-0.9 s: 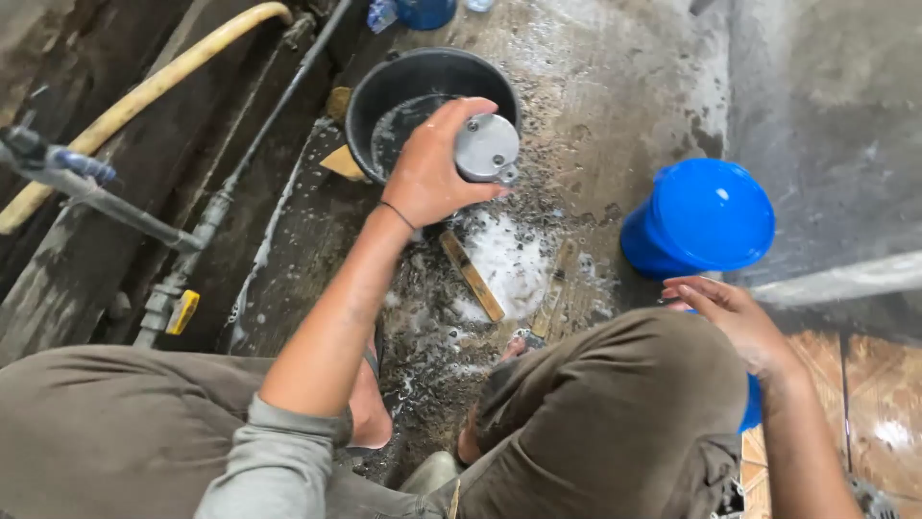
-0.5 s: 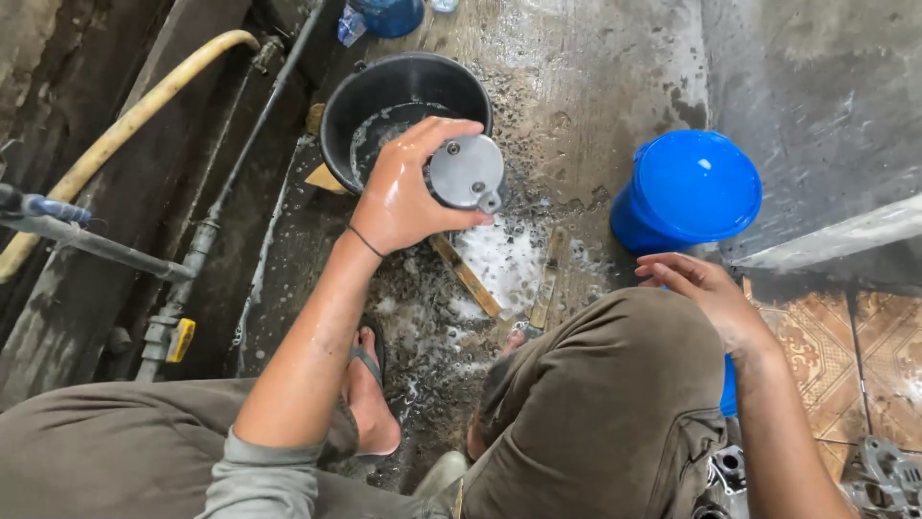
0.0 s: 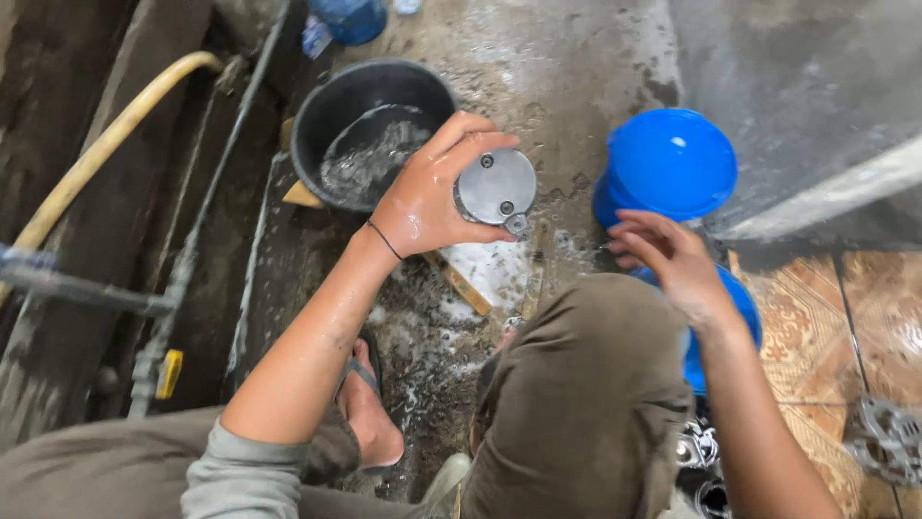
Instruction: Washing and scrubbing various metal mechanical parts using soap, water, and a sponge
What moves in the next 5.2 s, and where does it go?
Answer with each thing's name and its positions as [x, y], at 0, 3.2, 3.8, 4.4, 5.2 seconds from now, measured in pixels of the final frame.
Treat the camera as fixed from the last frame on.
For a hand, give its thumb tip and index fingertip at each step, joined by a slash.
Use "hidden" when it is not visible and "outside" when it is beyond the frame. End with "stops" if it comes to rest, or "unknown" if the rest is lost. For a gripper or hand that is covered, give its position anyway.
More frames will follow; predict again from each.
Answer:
silver round metal end cap: [496, 186] outside stops
dark cylindrical motor housing with wires: hidden outside outside [606, 278] [552, 246]
left hand: [514, 241]/[514, 145] [641, 293]/[659, 269] [725, 345]/[741, 321] [595, 291]/[600, 271] [541, 230]/[559, 237]
right hand: [625, 237]/[621, 214] [647, 515]/outside outside [658, 299]/[641, 303] [632, 363]/[641, 345]

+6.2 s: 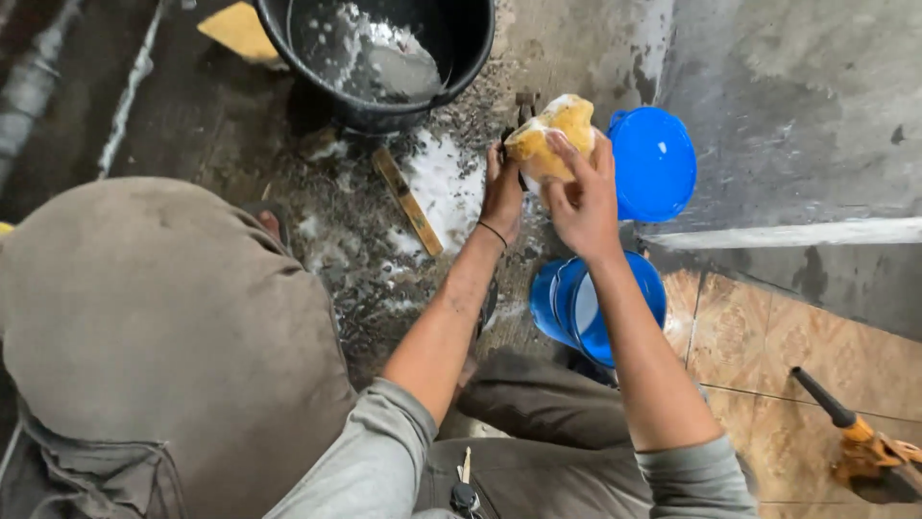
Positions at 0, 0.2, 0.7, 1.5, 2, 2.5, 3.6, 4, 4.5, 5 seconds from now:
dark cylindrical motor housing with wires: [513, 147] [511, 150] [507, 145] [527, 134] [541, 147] [516, 141] [538, 156] [512, 156] [529, 176] [536, 176]
soapy yellow sponge: [552, 138] [549, 132] [541, 147] [609, 144] [593, 147] [563, 141] [595, 133] [554, 144] [572, 157] [592, 146]
left hand: [518, 148]/[518, 134] [517, 142]/[510, 138] [509, 130]/[518, 136] [492, 101]/[525, 107] [526, 123]/[529, 122] [518, 130]/[530, 126] [528, 154]/[529, 128] [511, 146]/[531, 125] [499, 145]/[530, 134] [495, 138]/[544, 137]
right hand: [550, 181]/[548, 130] [539, 165]/[548, 132] [553, 170]/[555, 142] [638, 145]/[661, 141] [610, 149]/[619, 127] [562, 150]/[597, 125] [595, 141]/[616, 105] [530, 175]/[590, 120] [563, 168]/[594, 131] [582, 155]/[610, 130]

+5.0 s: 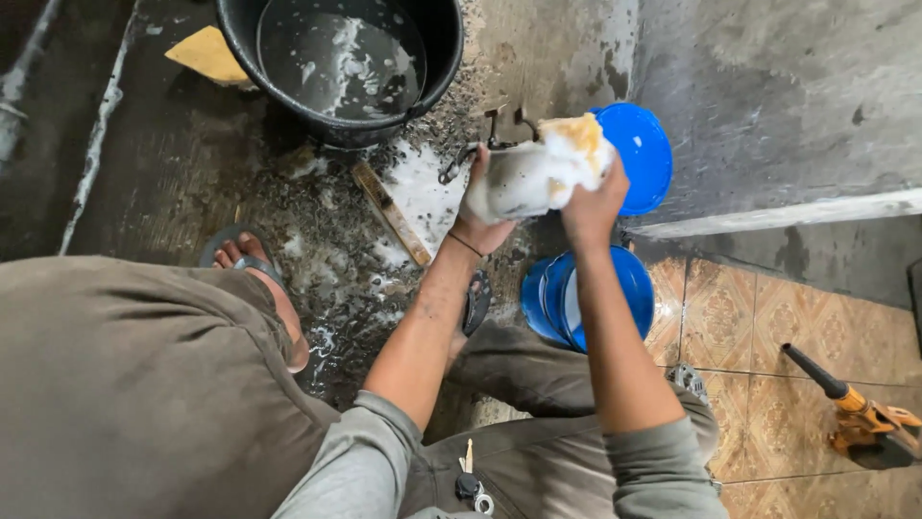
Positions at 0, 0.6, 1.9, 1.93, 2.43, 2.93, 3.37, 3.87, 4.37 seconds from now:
dark cylindrical motor housing with wires: [516, 180] [490, 175] [525, 156] [531, 147] [502, 151] [504, 140] [493, 116] [544, 142] [551, 158]
soapy yellow sponge: [573, 153] [525, 156] [598, 147] [605, 144] [550, 185] [540, 187] [604, 202] [540, 224] [599, 186]
left hand: [476, 140]/[525, 141] [498, 141]/[528, 141] [506, 115]/[540, 132] [507, 113]/[538, 128] [489, 123]/[518, 136] [494, 135]/[513, 131] [458, 90]/[507, 98] [570, 173]/[557, 141] [588, 179]/[573, 145]
right hand: [563, 161]/[592, 138] [525, 165]/[555, 141] [591, 166]/[619, 135] [591, 166]/[621, 135] [537, 196]/[557, 181] [532, 217]/[537, 198] [603, 234]/[616, 198] [546, 212]/[550, 194] [593, 207]/[628, 189]

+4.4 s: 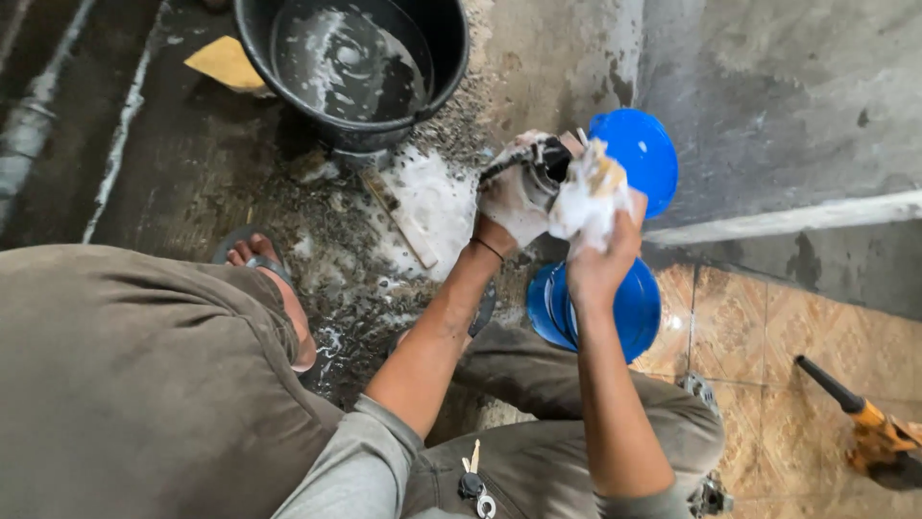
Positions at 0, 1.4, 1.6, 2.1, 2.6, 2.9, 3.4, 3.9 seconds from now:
dark cylindrical motor housing with wires: [539, 169] [561, 172] [568, 169] [532, 163] [517, 158] [508, 163] [497, 144] [520, 133]
soapy yellow sponge: [592, 193] [622, 187] [627, 174] [610, 201] [588, 172] [568, 188] [552, 174] [566, 215]
left hand: [578, 187]/[559, 154] [586, 218]/[573, 153] [607, 227]/[580, 151] [511, 145]/[528, 141] [497, 136]/[513, 133] [494, 128]/[521, 137] [497, 131]/[529, 137] [500, 134]/[528, 122]
right hand: [588, 215]/[621, 195] [627, 198]/[635, 174] [624, 197]/[632, 171] [605, 212]/[628, 178] [603, 187]/[595, 166] [569, 206]/[600, 186] [539, 204]/[542, 221] [580, 244]/[570, 212]

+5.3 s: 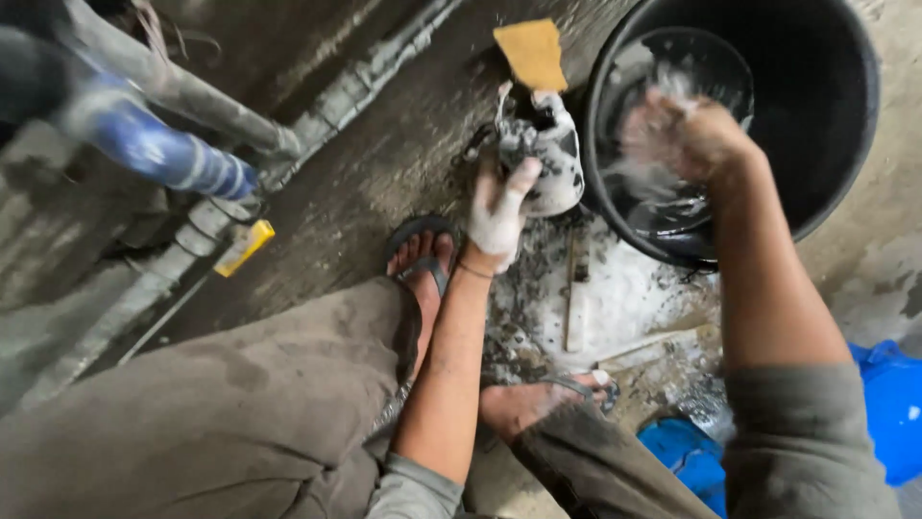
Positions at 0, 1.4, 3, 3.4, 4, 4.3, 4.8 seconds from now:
dark cylindrical motor housing with wires: [540, 163] [534, 175] [532, 177] [513, 173] [509, 165] [531, 162] [522, 178]
left hand: [530, 176]/[522, 143] [578, 196]/[550, 170] [509, 143]/[533, 152] [473, 143]/[518, 146] [466, 139]/[511, 144] [485, 136]/[531, 138] [480, 167]/[550, 153]
right hand: [668, 111]/[666, 141] [657, 114]/[639, 134] [682, 85]/[648, 108] [650, 107]/[640, 133] [645, 147]/[627, 142] [687, 90]/[646, 92] [660, 124]/[631, 148]

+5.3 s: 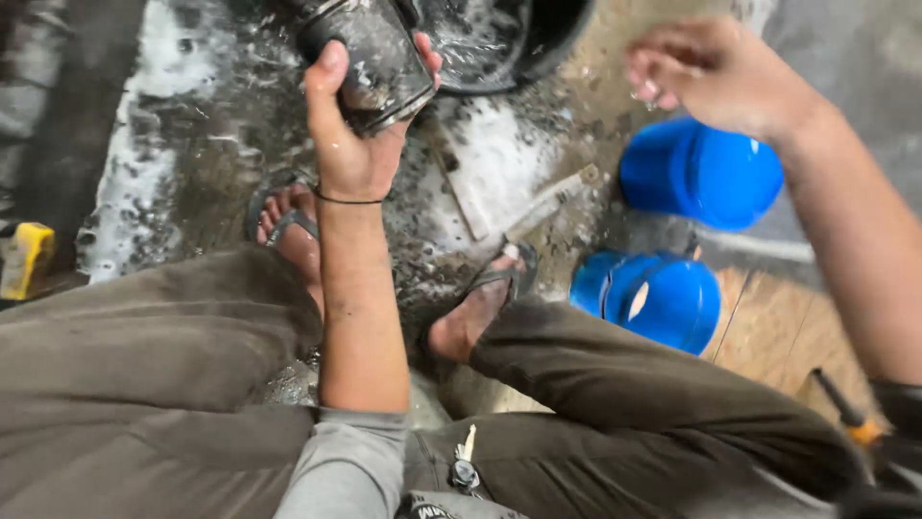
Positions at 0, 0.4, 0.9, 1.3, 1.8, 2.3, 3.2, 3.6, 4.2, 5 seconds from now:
dark cylindrical motor housing with wires: [366, 61] [554, 112] [584, 150] [618, 121] [607, 174] [609, 173] [594, 177] [616, 182] [649, 146] [683, 99]
long pale wooden brush: [550, 203] [550, 203] [578, 194] [644, 250] [649, 134] [613, 225] [615, 217] [623, 218] [660, 238] [708, 214]
left hand: [333, 60]/[382, 16] [518, 94]/[568, 74] [584, 110]/[590, 123] [640, 71]/[620, 96] [637, 147]/[599, 159] [611, 137]/[620, 157] [618, 153]/[597, 162] [631, 162]/[611, 175] [642, 106]/[655, 128] [711, 76]/[681, 86]
right hand: [647, 67]/[631, 79] [563, 203]/[587, 221] [548, 232]/[575, 226] [607, 289]/[625, 267] [595, 217]/[594, 203] [592, 227]/[589, 211] [587, 239]/[597, 217] [589, 239]/[596, 221] [636, 290]/[629, 261] [660, 256]/[684, 224]

